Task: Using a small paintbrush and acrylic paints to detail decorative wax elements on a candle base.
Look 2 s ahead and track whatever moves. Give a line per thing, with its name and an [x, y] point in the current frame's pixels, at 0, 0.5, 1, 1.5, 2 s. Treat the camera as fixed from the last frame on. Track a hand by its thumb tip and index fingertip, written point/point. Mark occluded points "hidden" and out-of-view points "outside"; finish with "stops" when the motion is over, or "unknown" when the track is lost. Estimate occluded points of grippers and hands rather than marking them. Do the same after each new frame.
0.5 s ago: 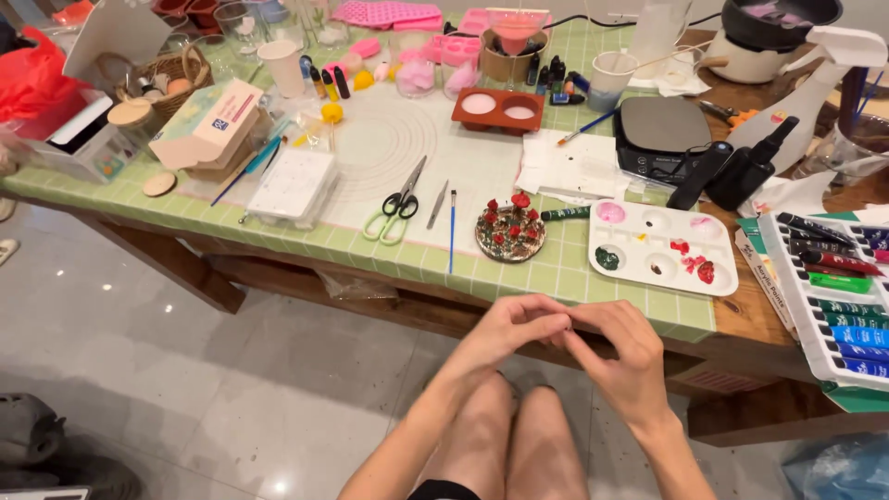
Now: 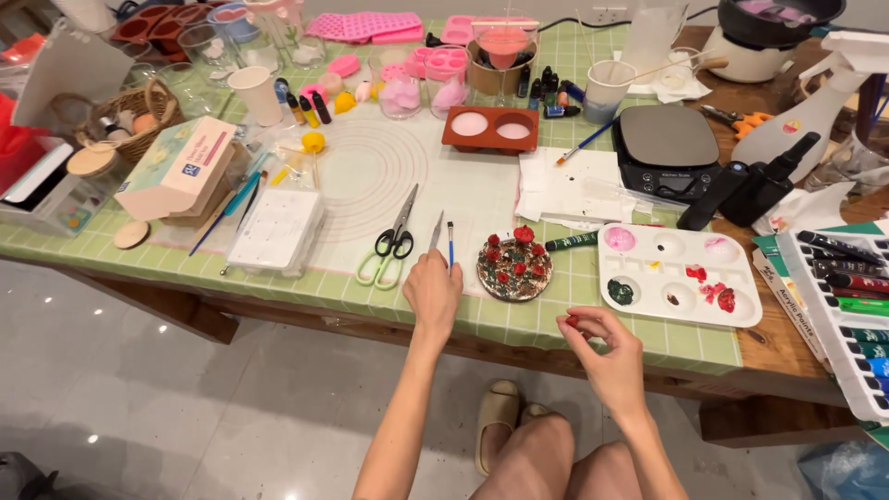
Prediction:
thin blue paintbrush: [450, 250] [537, 280] [587, 297] [602, 248] [578, 157]
small red wax flower: [571, 321] [592, 306] [586, 286] [576, 235] [532, 163]
small white tissue: [532, 185] [532, 185] [532, 185] [516, 146] [502, 149]
left hand: [456, 264]/[441, 263] [522, 292]/[518, 293] [528, 147]/[507, 142] [510, 146]/[496, 147] [491, 136]/[484, 139]
right hand: [566, 326]/[569, 312] [597, 317]/[578, 297] [591, 294]/[585, 280] [577, 246]/[572, 235] [529, 165]/[535, 165]

